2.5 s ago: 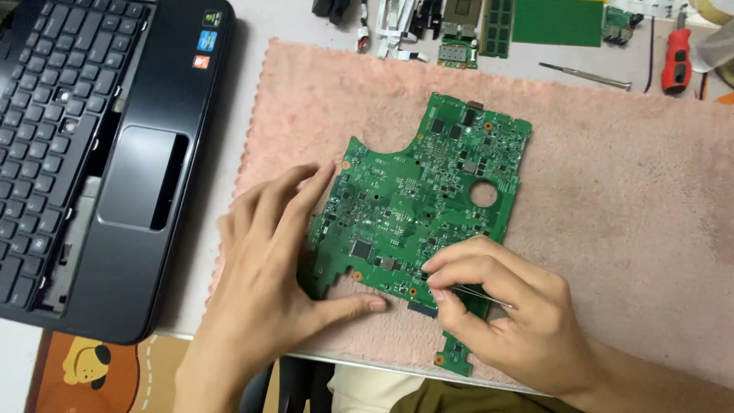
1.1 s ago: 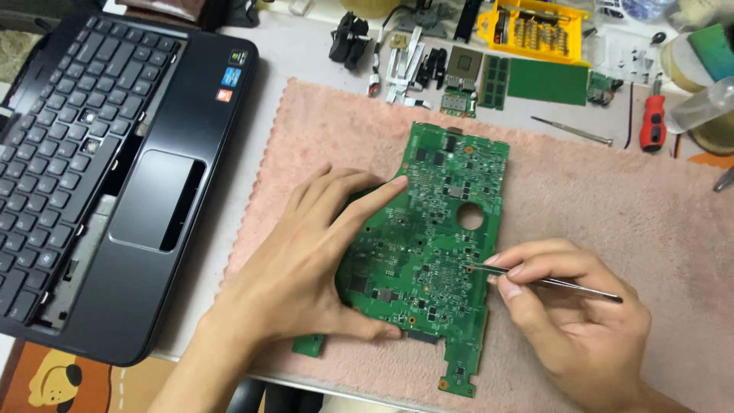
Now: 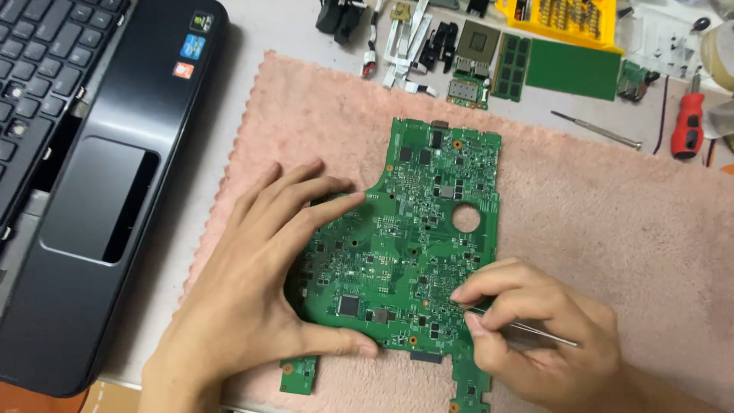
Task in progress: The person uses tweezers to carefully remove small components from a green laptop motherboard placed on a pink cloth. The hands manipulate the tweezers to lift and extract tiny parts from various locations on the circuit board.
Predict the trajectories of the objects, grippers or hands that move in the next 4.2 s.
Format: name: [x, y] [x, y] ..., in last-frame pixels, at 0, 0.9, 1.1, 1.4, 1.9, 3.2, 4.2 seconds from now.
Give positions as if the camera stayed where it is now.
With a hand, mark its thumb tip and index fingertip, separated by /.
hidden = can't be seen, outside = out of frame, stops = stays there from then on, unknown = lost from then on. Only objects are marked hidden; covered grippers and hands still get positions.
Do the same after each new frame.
metal tweezers: [514, 324] [509, 327] [508, 329] [511, 329] [511, 329] [503, 325] [527, 294]
left hand: [376, 367]/[362, 197] [413, 355]/[395, 219] [412, 356]/[394, 220] [412, 356]/[392, 221] [410, 358]/[392, 222] [411, 359]/[391, 223] [408, 377]/[391, 222]
right hand: [466, 317]/[484, 319] [469, 326]/[483, 323] [469, 329]/[485, 326] [471, 326]/[485, 325] [470, 326]/[484, 327] [466, 320]/[478, 323] [482, 302]/[496, 296]

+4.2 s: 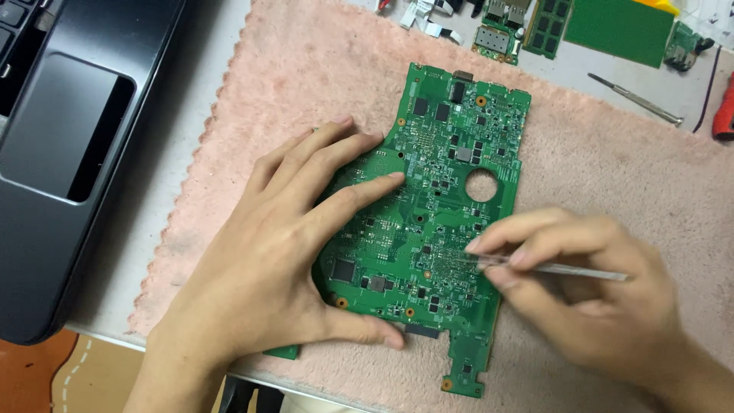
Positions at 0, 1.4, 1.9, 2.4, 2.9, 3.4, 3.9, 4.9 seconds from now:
green laptop motherboard: [416, 221] [402, 194] stops
metal tweezers: [546, 268] [471, 217] [475, 219] [485, 216] [484, 216] [477, 214] stops
left hand: [405, 348]/[401, 176] [410, 85]/[396, 64] [410, 85]/[398, 68] [411, 83]/[398, 68] [409, 83]/[397, 73] [408, 84]/[397, 71] [407, 86]/[397, 73] [409, 90]/[399, 75]
right hand: [493, 275]/[511, 268] [450, 229]/[468, 224] [451, 230]/[470, 224] [458, 229]/[477, 221] stops

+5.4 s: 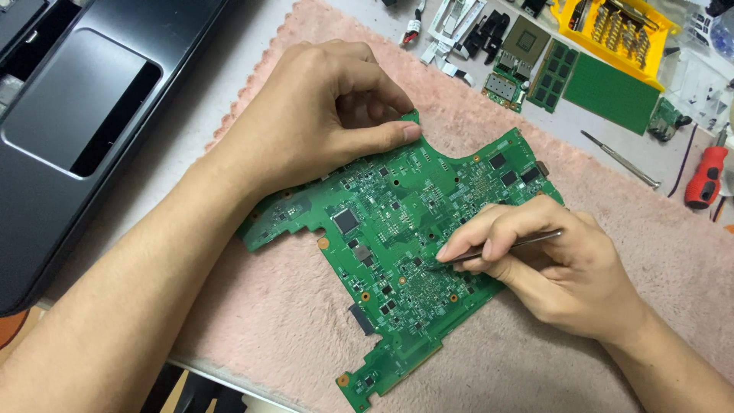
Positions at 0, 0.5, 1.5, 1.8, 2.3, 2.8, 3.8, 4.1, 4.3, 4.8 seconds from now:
metal tweezers: [498, 249] [498, 249] [498, 249] [498, 250] [499, 256] [472, 257] [462, 314] [472, 338] [455, 341] [456, 340]
left hand: [422, 137]/[412, 120] [423, 135]/[413, 121] [422, 134]/[414, 120] [420, 134]/[412, 120] [420, 136]/[409, 120] [418, 135]/[408, 119] [409, 132]/[414, 118] [455, 113]/[418, 115] stops
right hand: [474, 259]/[492, 254] [476, 256]/[492, 254] [473, 257]/[492, 255] [471, 258]/[489, 257] [464, 265]/[483, 265] [448, 261]/[463, 264] [426, 285]/[434, 286] [435, 299]/[446, 312] [421, 302]/[437, 317] [426, 308]/[440, 323]

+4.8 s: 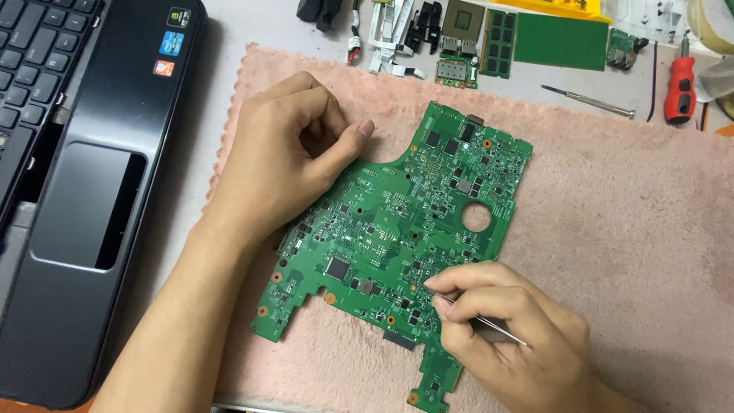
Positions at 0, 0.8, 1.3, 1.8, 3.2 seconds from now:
metal tweezers: [477, 317] [482, 304] [496, 304] [492, 303] [485, 222]
right hand: [440, 302]/[455, 312] [445, 293]/[460, 301] [453, 290]/[474, 289] [453, 293]/[477, 303] [467, 243]/[475, 231]

